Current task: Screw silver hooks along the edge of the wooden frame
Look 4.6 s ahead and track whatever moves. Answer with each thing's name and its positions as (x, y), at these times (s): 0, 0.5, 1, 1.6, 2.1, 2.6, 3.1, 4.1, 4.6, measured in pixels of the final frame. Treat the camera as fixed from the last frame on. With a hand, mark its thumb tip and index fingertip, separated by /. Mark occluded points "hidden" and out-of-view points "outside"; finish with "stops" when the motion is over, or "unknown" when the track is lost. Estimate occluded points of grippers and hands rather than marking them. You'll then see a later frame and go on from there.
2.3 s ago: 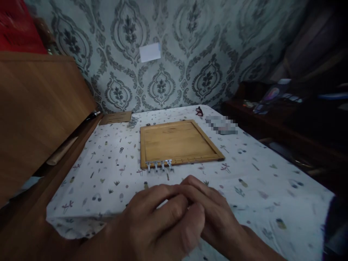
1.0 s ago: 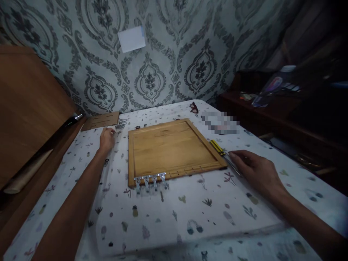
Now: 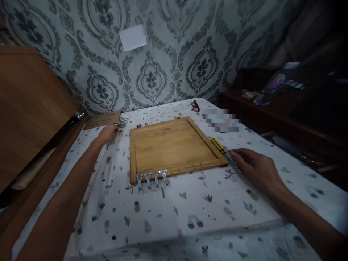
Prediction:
silver metal hook: hidden hidden (175, 183) (184, 213) (184, 185) (176, 174) stops
left hand: (121, 132)/(119, 129) (124, 126)/(121, 124) (170, 183)/(171, 183) (178, 208)/(180, 211) (184, 174)/(181, 172) (160, 160)/(165, 161) (159, 163)/(168, 166) (156, 169)/(168, 177) (156, 171)/(167, 176)
right hand: (231, 154)/(229, 155) (231, 152)/(230, 154) (184, 198)/(181, 179) (194, 220)/(184, 207) (185, 205)/(185, 201) (176, 180)/(179, 187) (171, 180)/(175, 187) stops

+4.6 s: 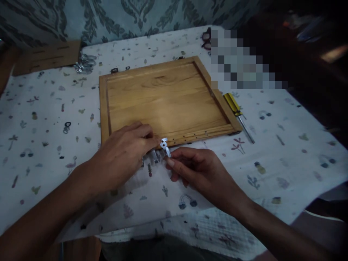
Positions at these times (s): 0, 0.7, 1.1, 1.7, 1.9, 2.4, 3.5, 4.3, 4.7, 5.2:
yellow and black screwdriver: (234, 107) (234, 107) (234, 107) (234, 107) (234, 107) (234, 107) (234, 107) outside hidden hidden
left hand: (139, 143)/(156, 148) (153, 149)/(161, 147) (145, 152)/(164, 144) (147, 153)/(162, 144) (147, 153)/(162, 145) (146, 156)/(163, 145) unknown
right hand: (163, 161)/(166, 168) (169, 162)/(169, 174) (170, 161)/(170, 174) (170, 162)/(168, 171) (170, 162)/(168, 173) (171, 161)/(169, 171) (247, 129)/(244, 122) (299, 75)/(310, 78) unknown

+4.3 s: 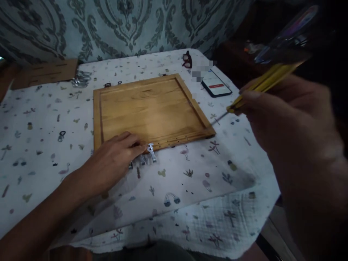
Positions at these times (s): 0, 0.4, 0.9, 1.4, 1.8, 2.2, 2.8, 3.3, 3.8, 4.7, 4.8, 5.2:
yellow and black screwdriver: (258, 87) (205, 108) (171, 115) (172, 117) (175, 118) (166, 129) (157, 128) (156, 133) (159, 133) (165, 137) (167, 137) (170, 129)
left hand: (126, 150)/(147, 150) (130, 151)/(147, 150) (134, 153)/(149, 150) (131, 153)/(147, 154) (129, 148)/(145, 147) (182, 70)/(183, 118) (73, 83)/(71, 84) (75, 97)/(70, 92) (73, 98)/(68, 94) (66, 112)/(70, 113) (65, 113)/(70, 113) (72, 110)/(68, 110)
right hand: (233, 95)/(241, 97) (207, 66)/(212, 118) (200, 29)/(190, 122) (218, 35)/(185, 131) (175, 67)/(178, 132) (150, 95)/(163, 138) (141, 95)/(157, 142) (142, 104)/(158, 147) (147, 99)/(163, 145) (159, 99)/(165, 149) (161, 98)/(167, 148) (172, 70)/(174, 141)

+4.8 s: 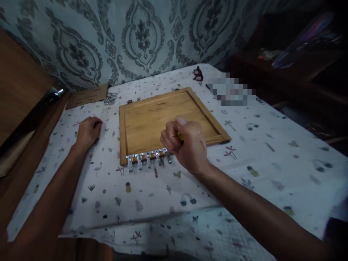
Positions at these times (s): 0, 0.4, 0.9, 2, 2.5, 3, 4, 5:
yellow and black screwdriver: (179, 136) (181, 130) (182, 127) (185, 126) (186, 126) (187, 128) (188, 129) (201, 127)
left hand: (99, 124)/(102, 124) (104, 122)/(101, 122) (161, 147)/(161, 146) (172, 150)/(169, 148) (170, 152)/(169, 150) (176, 170)/(163, 152) (170, 162)/(163, 156) (171, 164)/(161, 158)
right hand: (174, 110)/(180, 147) (180, 96)/(186, 140) (170, 98)/(191, 135) (175, 99)/(192, 135) (174, 106)/(190, 133) (177, 107)/(191, 138) (179, 109)/(191, 139) (192, 105)/(204, 131)

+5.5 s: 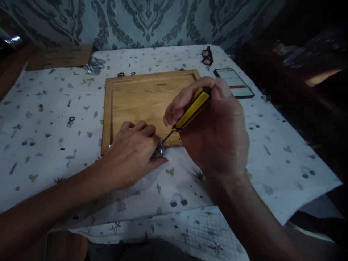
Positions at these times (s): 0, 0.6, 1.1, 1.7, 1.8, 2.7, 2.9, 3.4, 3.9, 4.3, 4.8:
yellow and black screwdriver: (191, 110) (176, 114) (175, 116) (175, 118) (176, 120) (175, 124) (175, 124) (175, 125) (177, 124) (176, 124) (187, 117)
right hand: (197, 86)/(189, 110) (187, 95)/(172, 81) (177, 110)/(183, 90) (183, 111)/(175, 81) (183, 112)/(174, 93) (175, 121)/(171, 101) (169, 122)/(173, 110) (170, 126)/(176, 110) (170, 125)/(179, 111) (167, 125)/(179, 114) (186, 101)/(198, 103)

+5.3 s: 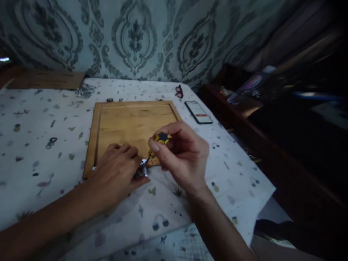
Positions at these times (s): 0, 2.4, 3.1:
left hand: (146, 178)/(139, 168) (59, 138)/(76, 131) (76, 109)/(72, 104)
right hand: (144, 142)/(158, 138) (153, 144)/(152, 141) (153, 143)/(152, 141)

